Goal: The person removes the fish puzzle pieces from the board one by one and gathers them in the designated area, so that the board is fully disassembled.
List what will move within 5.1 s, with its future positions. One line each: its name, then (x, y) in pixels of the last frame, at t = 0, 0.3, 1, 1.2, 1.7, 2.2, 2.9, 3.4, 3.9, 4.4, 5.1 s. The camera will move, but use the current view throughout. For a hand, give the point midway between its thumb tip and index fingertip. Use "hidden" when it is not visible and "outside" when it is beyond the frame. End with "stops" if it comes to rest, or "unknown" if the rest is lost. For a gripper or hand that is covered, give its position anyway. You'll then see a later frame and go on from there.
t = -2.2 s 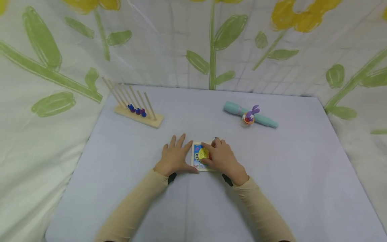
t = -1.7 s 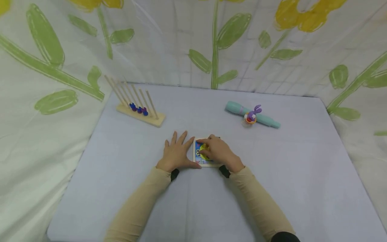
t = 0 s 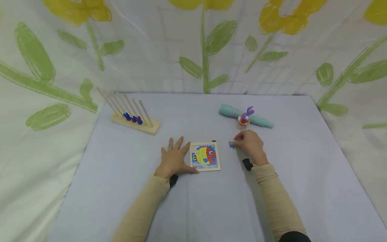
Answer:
yellow fish-back puzzle piece: (204, 148) (204, 148) (205, 148) (205, 148) (205, 147) (205, 147) (232, 146) (251, 145) stops
right hand: (230, 142) (211, 142) (200, 151) (200, 151) (200, 148) (201, 147) unknown

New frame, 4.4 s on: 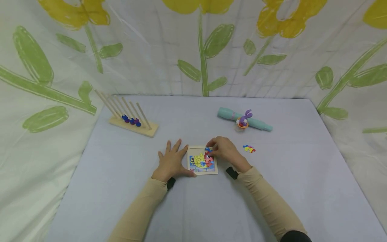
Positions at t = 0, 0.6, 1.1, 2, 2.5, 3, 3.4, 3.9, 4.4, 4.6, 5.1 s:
blue and red corner puzzle piece: (209, 151) (208, 151) (250, 142) (262, 150) stops
blue and yellow fish-tail puzzle piece: (193, 160) (193, 160) (193, 160) (193, 159) (193, 158) (193, 159) (219, 149) (231, 163) hidden hidden hidden
right hand: (205, 151) (205, 151) (245, 143) (191, 159) (190, 160) (189, 158) (215, 149) (228, 161) (199, 158) stops

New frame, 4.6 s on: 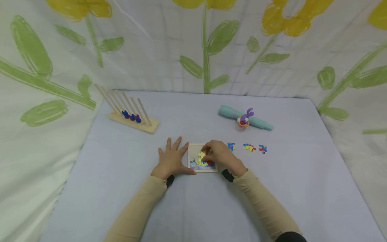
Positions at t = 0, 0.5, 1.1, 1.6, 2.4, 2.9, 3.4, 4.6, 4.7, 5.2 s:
yellow fish-body puzzle piece: (201, 156) (202, 155) (220, 151) (250, 161) stops
red fish-mouth puzzle piece: (210, 157) (210, 157) (210, 157) (210, 157) (209, 157) (209, 157) (221, 152) (266, 165) stops
right hand: (200, 156) (199, 155) (217, 146) (248, 157) (207, 158) (204, 158) (220, 150) (209, 156) (198, 159) (191, 163)

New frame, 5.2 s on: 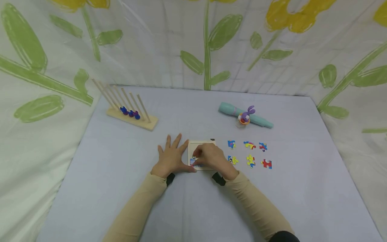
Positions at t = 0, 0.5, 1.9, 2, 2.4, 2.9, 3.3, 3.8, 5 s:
blue and pink corner puzzle piece: (194, 161) (194, 162) (233, 175) stops
yellow and blue fish-belly puzzle piece: (202, 163) (202, 163) (202, 163) (202, 163) (200, 163) (206, 159) (237, 163) (252, 177) (253, 177)
right hand: (191, 161) (192, 159) (217, 163) (209, 160) (198, 163) (204, 157) (234, 161) (249, 175) (207, 161)

